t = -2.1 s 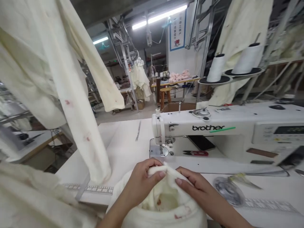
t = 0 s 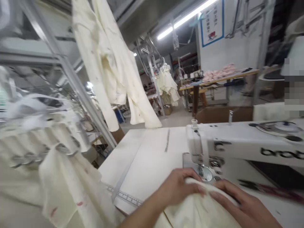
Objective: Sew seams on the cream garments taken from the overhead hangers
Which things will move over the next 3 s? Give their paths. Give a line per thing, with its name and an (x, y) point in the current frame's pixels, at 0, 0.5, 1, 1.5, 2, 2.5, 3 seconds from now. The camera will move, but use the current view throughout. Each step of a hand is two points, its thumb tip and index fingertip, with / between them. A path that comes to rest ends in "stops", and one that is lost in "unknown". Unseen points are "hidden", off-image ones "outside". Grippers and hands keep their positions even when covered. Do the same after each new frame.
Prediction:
cream garment with pink print: (199, 209) (202, 227) outside outside outside outside (204, 227)
left hand: (209, 192)/(204, 188) (195, 173)/(197, 174) (194, 172)/(197, 174) (194, 171)/(196, 172) (193, 169)/(195, 170) (193, 167)/(195, 165) (194, 167)/(195, 165)
right hand: (209, 190)/(211, 194) (211, 179)/(210, 182) (214, 179)/(212, 181) (213, 178)/(211, 180) (211, 173)/(212, 177) (210, 172)/(210, 176) (209, 173)/(210, 175)

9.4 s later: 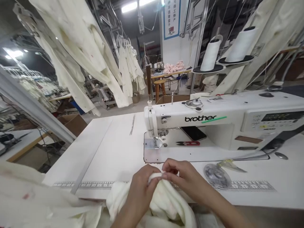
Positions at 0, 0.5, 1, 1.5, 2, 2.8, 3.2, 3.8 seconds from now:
cream garment with pink print: (159, 206) (159, 204) (158, 199) (155, 185) (158, 185) (158, 185) (157, 185) (159, 180)
left hand: (158, 174)/(162, 174) (153, 175)/(158, 175) (155, 165)/(153, 153) (153, 146)/(154, 148) (152, 143)/(154, 145) (151, 142)/(152, 143) (151, 141)/(152, 142) (151, 139)/(152, 138)
right hand: (163, 172)/(164, 176) (157, 173)/(161, 177) (163, 165)/(158, 168) (159, 146)/(161, 149) (163, 144)/(161, 145) (163, 144)/(163, 145) (163, 142)/(163, 144) (162, 141)/(162, 142)

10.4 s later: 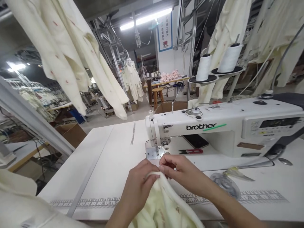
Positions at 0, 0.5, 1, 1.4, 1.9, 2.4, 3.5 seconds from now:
cream garment with pink print: (164, 206) (162, 204) (162, 201) (162, 194) (163, 196) (162, 190) (162, 199)
left hand: (156, 173)/(160, 175) (151, 172)/(154, 171) (158, 165)/(158, 163) (157, 156)/(157, 158) (155, 153)/(156, 154) (154, 153)/(155, 154) (153, 150)/(154, 149)
right hand: (160, 167)/(163, 172) (160, 171)/(161, 177) (165, 164)/(160, 168) (163, 156)/(164, 159) (164, 154)/(164, 155) (166, 153)/(165, 155) (165, 151)/(164, 153)

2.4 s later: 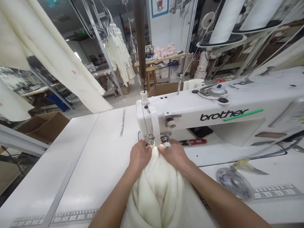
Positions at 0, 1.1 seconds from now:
cream garment with pink print: (159, 193) (160, 203)
left hand: (148, 147)/(150, 148) (148, 143)/(149, 141)

